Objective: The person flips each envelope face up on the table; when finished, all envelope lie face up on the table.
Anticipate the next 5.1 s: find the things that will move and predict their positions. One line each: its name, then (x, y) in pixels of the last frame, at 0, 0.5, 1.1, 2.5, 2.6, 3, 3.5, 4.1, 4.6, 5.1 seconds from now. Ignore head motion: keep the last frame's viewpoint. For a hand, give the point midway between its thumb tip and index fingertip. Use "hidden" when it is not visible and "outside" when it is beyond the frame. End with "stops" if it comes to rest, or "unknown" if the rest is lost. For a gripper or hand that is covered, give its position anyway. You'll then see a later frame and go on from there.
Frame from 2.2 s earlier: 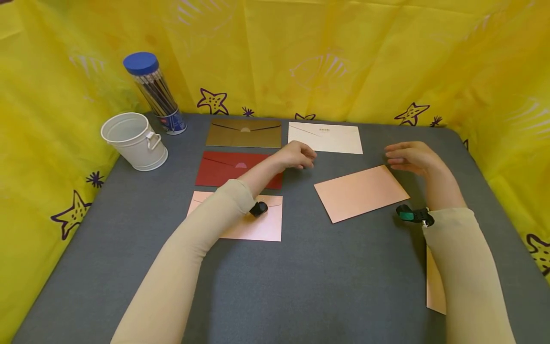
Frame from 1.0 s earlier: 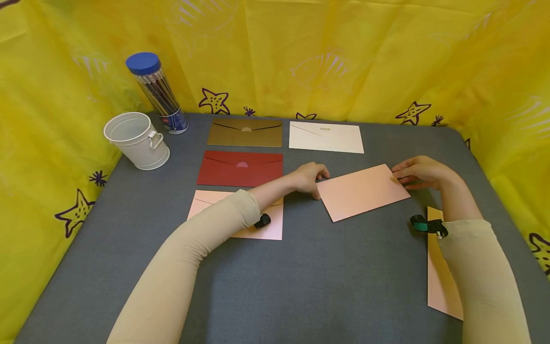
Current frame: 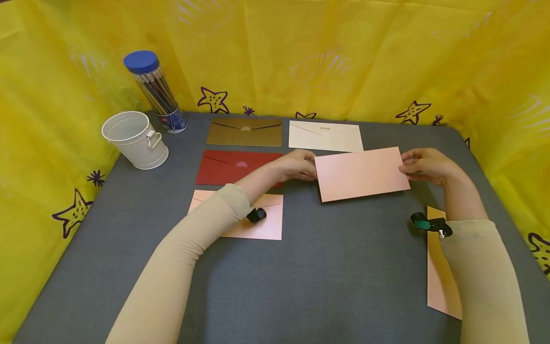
peach envelope: (361, 174) (352, 159) (342, 152) (335, 159) (335, 161) (332, 165) (330, 169) stops
left hand: (316, 171) (306, 157) (295, 148) (290, 155) (289, 154) (287, 158) (286, 162) (287, 165) (286, 164) (302, 165)
right hand: (397, 163) (389, 151) (387, 152) (377, 163) (376, 163) (372, 164) (367, 167) (368, 169) (369, 167) (383, 170)

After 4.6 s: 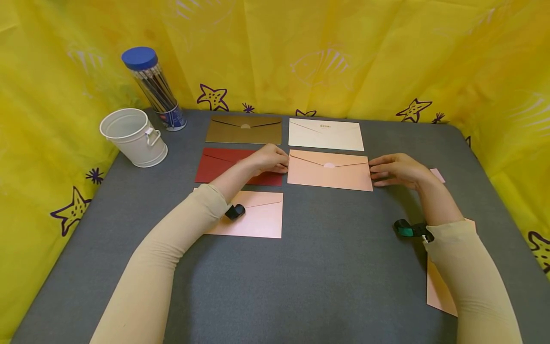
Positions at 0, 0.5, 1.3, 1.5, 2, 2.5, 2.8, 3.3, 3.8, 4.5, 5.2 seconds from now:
light pink envelope: (438, 280) (438, 280) (438, 280) (438, 280) (461, 270) (435, 252) (424, 239) (410, 216) (386, 198) (361, 180) (345, 166)
left hand: (286, 162) (302, 163) (387, 237) (396, 248) (400, 257) (394, 251) (388, 241) (369, 211) (348, 186) (315, 175) (298, 159)
right hand: (369, 165) (384, 168) (432, 202) (433, 211) (435, 215) (426, 199) (428, 187) (426, 179) (416, 169) (396, 158) (386, 167)

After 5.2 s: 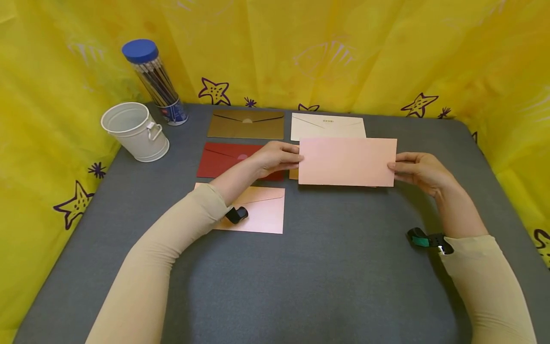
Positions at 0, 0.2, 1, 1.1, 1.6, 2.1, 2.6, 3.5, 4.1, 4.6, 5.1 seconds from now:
light pink envelope: (347, 161) (345, 155) (339, 148) (337, 148) (334, 153) (332, 168) (329, 177) (331, 169) (328, 179) (323, 162) (332, 179)
left hand: (300, 154) (296, 149) (289, 141) (289, 141) (286, 148) (295, 157) (308, 169) (305, 162) (301, 153) (291, 147) (293, 161)
right hand: (389, 163) (388, 159) (383, 148) (381, 149) (377, 152) (373, 155) (373, 146) (351, 168) (345, 168) (365, 167) (374, 173)

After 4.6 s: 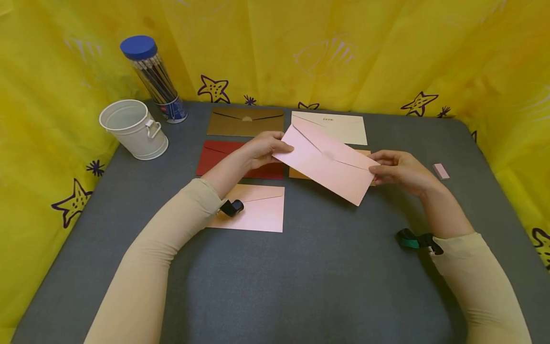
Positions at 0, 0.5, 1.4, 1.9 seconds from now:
light pink envelope: (325, 161) (334, 178) (335, 204) (335, 205)
left hand: (291, 146) (293, 159) (295, 182) (294, 184)
right hand: (366, 166) (375, 172) (375, 192) (373, 193)

